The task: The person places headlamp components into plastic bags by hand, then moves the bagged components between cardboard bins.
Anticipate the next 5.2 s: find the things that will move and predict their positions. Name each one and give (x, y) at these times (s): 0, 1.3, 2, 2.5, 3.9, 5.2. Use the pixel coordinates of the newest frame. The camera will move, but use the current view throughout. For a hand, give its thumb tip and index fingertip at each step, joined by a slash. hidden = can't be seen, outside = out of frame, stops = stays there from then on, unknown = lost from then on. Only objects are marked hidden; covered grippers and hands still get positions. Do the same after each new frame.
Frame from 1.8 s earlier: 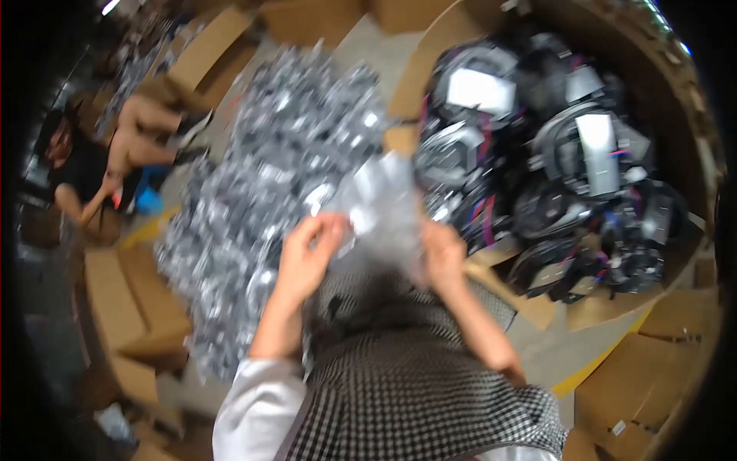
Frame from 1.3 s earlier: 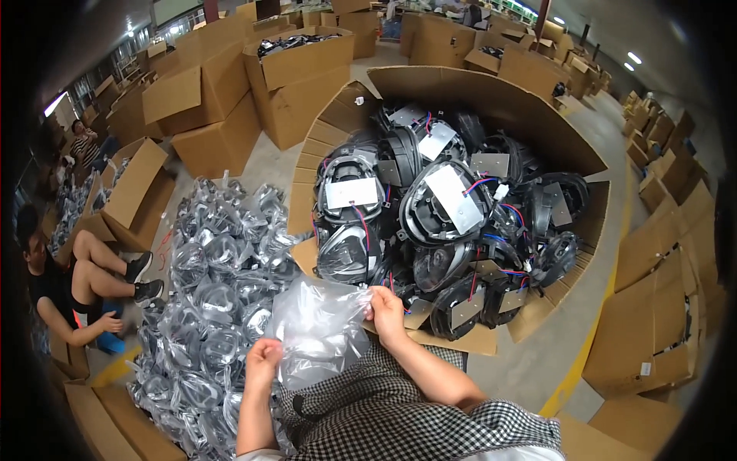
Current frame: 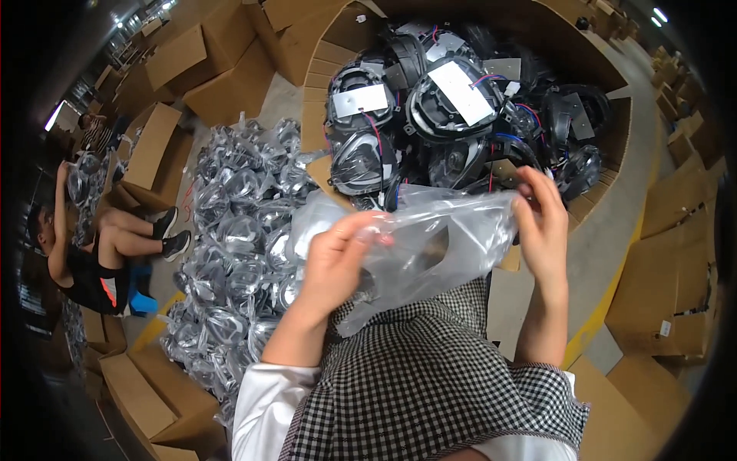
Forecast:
clear plastic bag: (432, 248) (405, 232) (382, 252) (368, 233) (383, 219) (327, 270)
black headlamp with metal plate: (454, 98) (348, 92) hidden hidden (341, 213) (341, 213)
black headlamp with clear lens: hidden (484, 206) (442, 251) (506, 325) (408, 236) (328, 258)
left hand: (384, 246)/(392, 221) (336, 141)/(284, 112) (410, 220)/(413, 170) (346, 177)/(337, 144) (312, 279)/(316, 258) (322, 285)/(353, 277)
right hand: (517, 198)/(522, 170) (526, 228)/(518, 169) (482, 292)/(469, 191) (463, 275)/(411, 226) (449, 223)/(451, 219) (362, 338)/(339, 327)

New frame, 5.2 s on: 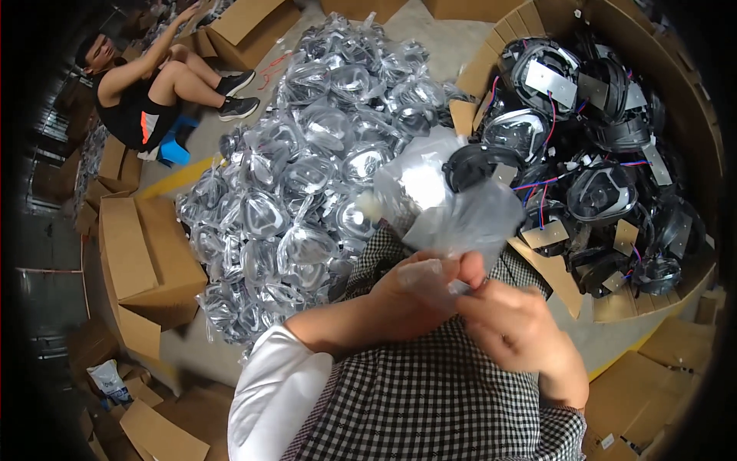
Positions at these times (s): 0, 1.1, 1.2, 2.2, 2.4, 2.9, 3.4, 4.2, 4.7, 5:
clear plastic bag: (466, 236) (314, 201) (314, 201) hidden hidden hidden hidden hidden hidden hidden
clear plastic bag: hidden (413, 229) (414, 234) (467, 238) (474, 228) (452, 231) (505, 243) (494, 158) (488, 249) (471, 233)
black headlamp with metal plate: (478, 171) (478, 171) (478, 171) (478, 171) (478, 171) (522, 247) (490, 296) (503, 155) (459, 255) (469, 225)
black headlamp with clear lens: (474, 225) (313, 203) (313, 203) hidden hidden hidden hidden hidden hidden hidden
black headlamp with clear lens: (601, 194) (601, 194) (601, 194) (601, 194) (603, 195) (622, 238) stops
left hand: (449, 249)/(477, 254) (390, 218)/(401, 227) (385, 217)/(397, 224) (419, 221)/(420, 200) (450, 225)/(431, 196) (434, 201)/(415, 177) (481, 201)/(487, 160) (384, 214)/(385, 180) (427, 193)/(428, 154) (461, 218)/(499, 232)
right hand: (471, 328)/(460, 309) (442, 241)/(436, 228) (441, 242)/(437, 229) (606, 204)/(640, 196) (604, 204)/(635, 200) (557, 282)/(558, 244) (528, 284)/(512, 219) (539, 179)/(541, 170) (591, 262)/(608, 172) (520, 344)/(503, 314)

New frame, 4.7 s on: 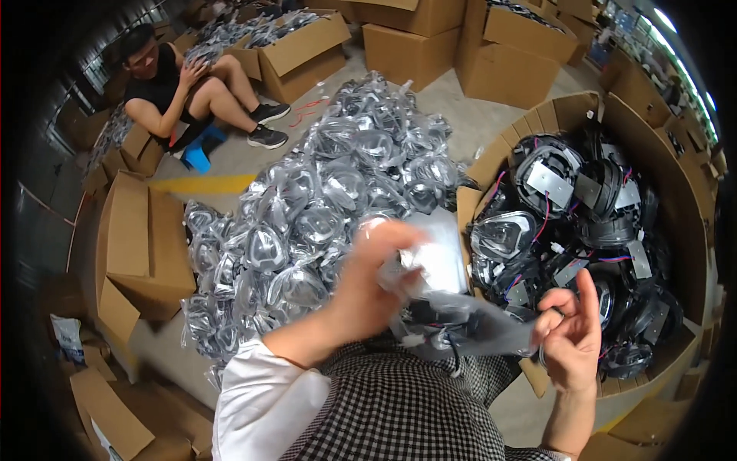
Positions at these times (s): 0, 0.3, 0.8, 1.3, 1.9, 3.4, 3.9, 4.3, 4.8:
clear plastic bag: (461, 320) (451, 306) (383, 307) hidden hidden hidden hidden hidden hidden
clear plastic bag: hidden hidden hidden (426, 266) (434, 301) (491, 304) (484, 316) (457, 350) (429, 233)
black headlamp with metal plate: (438, 323) (452, 299) (374, 319) hidden hidden hidden hidden hidden hidden
black headlamp with metal plate: (546, 176) (546, 176) (546, 176) (546, 176) (546, 176) (520, 209) (495, 221) (490, 237) (471, 325)
black headlamp with clear lens: hidden hidden hidden hidden hidden (584, 267) (593, 332) (543, 291) (598, 311)
left hand: (421, 268)/(428, 237) (445, 292)/(475, 309) (321, 249)/(313, 259) (396, 267)/(400, 275) (424, 311)/(437, 310) (499, 229)/(495, 211) (472, 239)/(464, 224) (481, 272)/(485, 254) (388, 170)/(384, 155)
right hand: (549, 342)/(580, 267) (477, 403)/(465, 376) (483, 337)/(481, 331) (445, 277)/(445, 278) (445, 322)/(454, 320) (611, 258)/(616, 249) (609, 316)/(611, 313) (596, 296)/(587, 265) (633, 340)/(641, 295)

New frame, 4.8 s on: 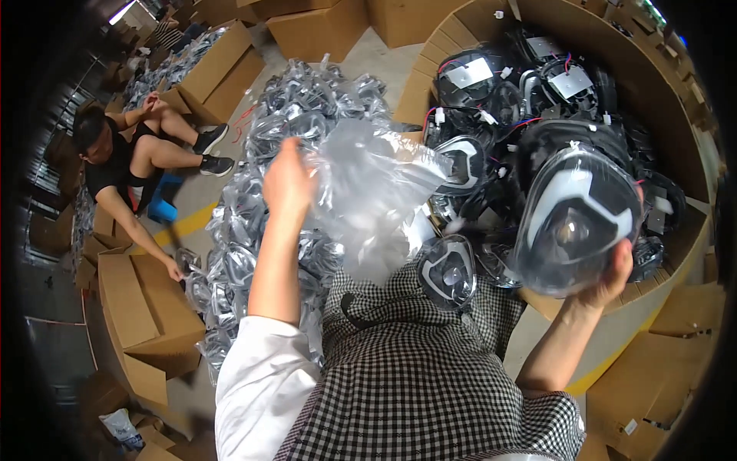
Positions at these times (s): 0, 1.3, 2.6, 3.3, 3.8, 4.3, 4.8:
clear plastic bag: (368, 196) (373, 251) (370, 253) (374, 224) (378, 261) (378, 267) (330, 263)
black headlamp with clear lens: (576, 219) (378, 232) (353, 247) (369, 222) (367, 253) (369, 253) (332, 267)
left hand: (303, 153)/(295, 140) (380, 282)/(407, 255) (411, 297)/(397, 255) (292, 279)/(287, 247) (390, 234)/(447, 248) (376, 254)/(423, 247) (242, 249)/(234, 271)
right hand: (629, 243)/(624, 186) (528, 342)/(473, 158) (527, 242)/(456, 202) (630, 239)/(613, 216) (475, 323)/(426, 305) (443, 352)/(415, 341) (426, 225)/(417, 227)

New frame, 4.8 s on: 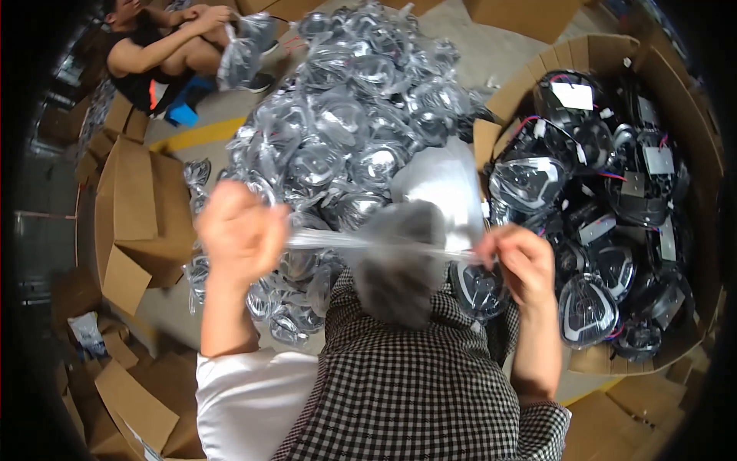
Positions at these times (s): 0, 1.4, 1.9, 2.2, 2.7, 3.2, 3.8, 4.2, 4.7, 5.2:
clear plastic bag: hidden (446, 264) (481, 242) (493, 255) (458, 312) (445, 211) (499, 155) (478, 196) (536, 249) (455, 281)
black headlamp with clear lens: hidden hidden hidden (634, 214) (534, 358) (541, 353) (446, 300) (475, 217) (520, 247) (440, 261)
black headlamp with clear lens: (527, 184) (527, 184) (527, 184) (537, 187) (519, 272) hidden hidden hidden hidden hidden
left hand: (285, 207)/(266, 231) (326, 187)/(334, 220) (469, 164)/(470, 151) (511, 204)/(520, 165) (475, 297)/(442, 288) (432, 127)/(445, 113) (485, 135)/(452, 140) (381, 238)/(375, 222) (476, 273)/(490, 227) (484, 326)/(474, 313)
right hand: (508, 249)/(495, 246) (526, 285)/(534, 284) (591, 244)/(604, 204) (625, 211)/(628, 190) (556, 367)/(585, 286) (596, 400)/(597, 280) (501, 300)/(464, 188) (507, 221)/(550, 195) (679, 285)/(687, 198) (513, 359)/(516, 340)

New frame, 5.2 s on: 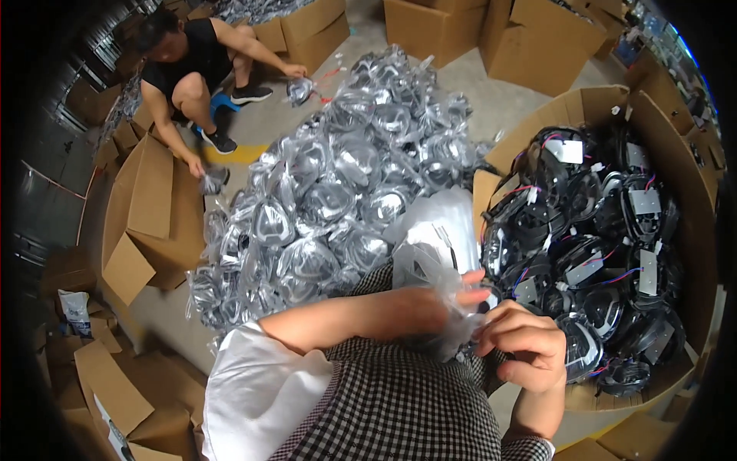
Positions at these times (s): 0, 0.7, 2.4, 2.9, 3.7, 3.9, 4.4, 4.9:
clear plastic bag: hidden (431, 260) (475, 327) (473, 348) (462, 248) (475, 231) (495, 240) (530, 266)
black headlamp with clear lens: hidden hidden (528, 268) (533, 264) (605, 341) (501, 348) (514, 249) (525, 265)
black headlamp with clear lens: hidden hidden (594, 244) (555, 283) (523, 332) stops
left hand: (459, 330)/(453, 324) (376, 254)/(378, 261) (491, 278)/(505, 245) (486, 260)/(506, 269) (452, 198)/(455, 186) (459, 193)/(456, 180) (426, 273)/(422, 266) (528, 281)/(534, 268)
right hand: (488, 370)/(489, 348) (447, 264)/(447, 265) (591, 275)/(621, 270) (555, 308)/(583, 300) (596, 385)/(603, 345) (547, 392)/(553, 314) (549, 269)/(521, 254) (638, 283)/(646, 227)

